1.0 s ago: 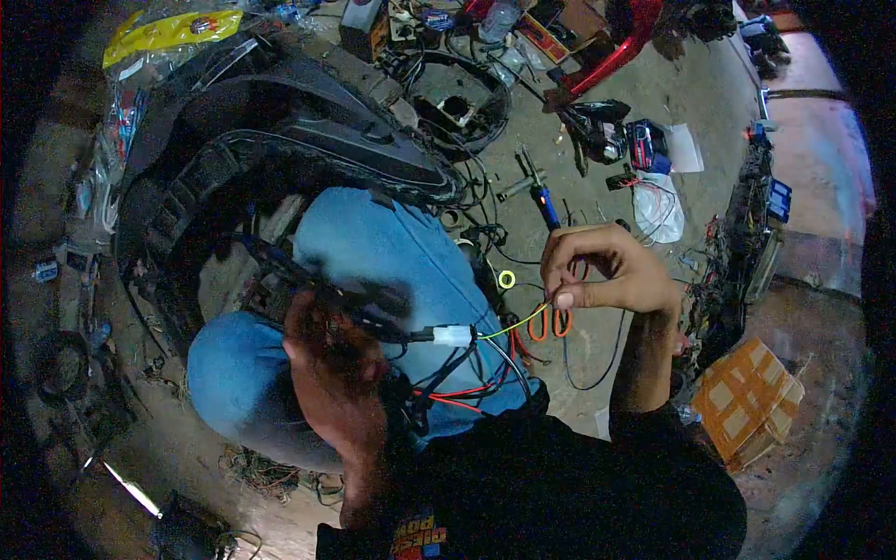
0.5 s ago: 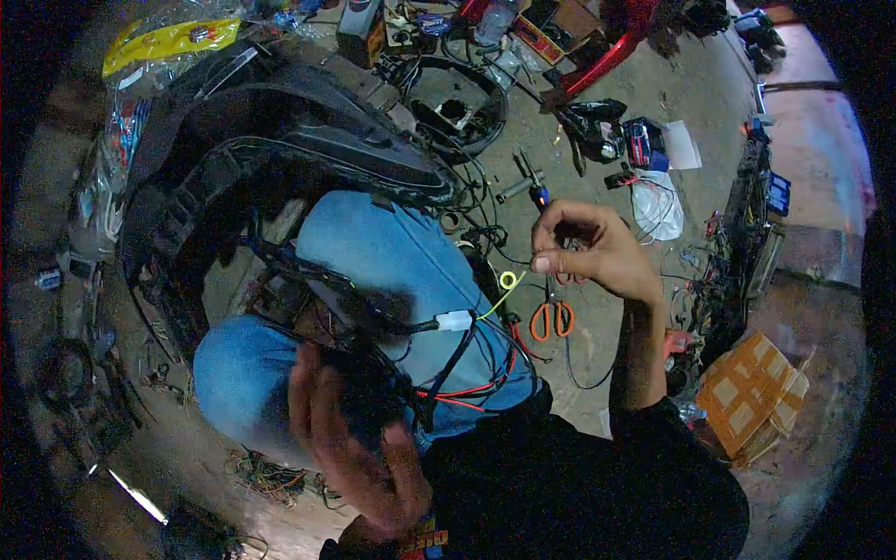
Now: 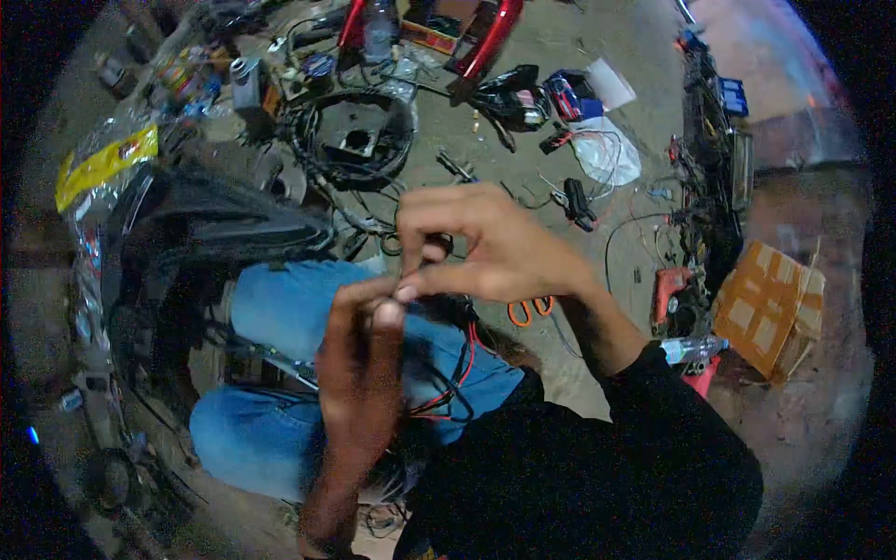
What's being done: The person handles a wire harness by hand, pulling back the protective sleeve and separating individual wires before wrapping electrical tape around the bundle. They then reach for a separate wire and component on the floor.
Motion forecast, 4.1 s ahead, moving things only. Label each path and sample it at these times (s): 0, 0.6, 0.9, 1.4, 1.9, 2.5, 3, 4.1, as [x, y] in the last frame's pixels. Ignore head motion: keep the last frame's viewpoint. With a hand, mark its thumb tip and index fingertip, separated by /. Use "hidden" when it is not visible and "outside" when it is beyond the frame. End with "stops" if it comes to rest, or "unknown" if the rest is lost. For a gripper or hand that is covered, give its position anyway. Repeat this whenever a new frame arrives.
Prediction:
black wire harness with white connector: [413, 385] [435, 375] [439, 370] [441, 364] [388, 384] stops
small black component with red and white wires: [559, 141] [559, 141] [559, 141] [560, 140] [567, 140] [566, 189] [554, 205] [641, 132]
short black sleeve piece: [493, 207] [518, 190] [514, 196] stops
left hand: [391, 306]/[394, 291] [411, 298]/[412, 288] [416, 299]/[418, 287] [428, 307]/[403, 267] [358, 374]/[336, 317] [341, 413]/[345, 365] [292, 411]/[292, 358] [300, 452]/[298, 401]
right hand: [411, 298]/[425, 267] [537, 197]/[533, 200] [607, 205]/[619, 205] [610, 191]/[606, 195] [668, 174]/[659, 165] [502, 273]/[492, 280] [603, 229]/[607, 226] [738, 84]/[730, 84]

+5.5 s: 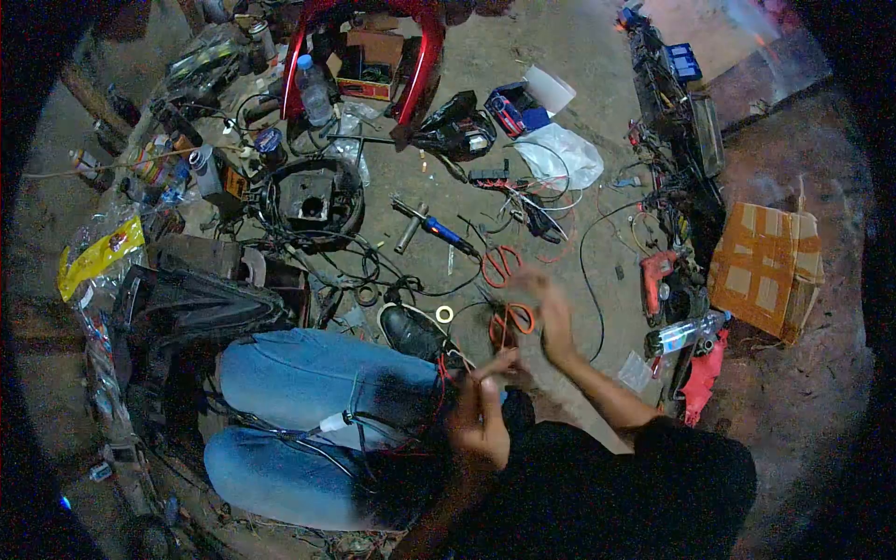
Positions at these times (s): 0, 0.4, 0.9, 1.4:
small black component with red and white wires: [493, 178] [487, 185] [486, 199] [504, 189]
left hand: [492, 381]/[504, 362] [520, 440]/[539, 420] [499, 482]/[519, 472] [483, 486]/[500, 472]
right hand: [534, 299]/[522, 283] [516, 194]/[510, 201] [509, 207]/[509, 211] [517, 198]/[516, 199]

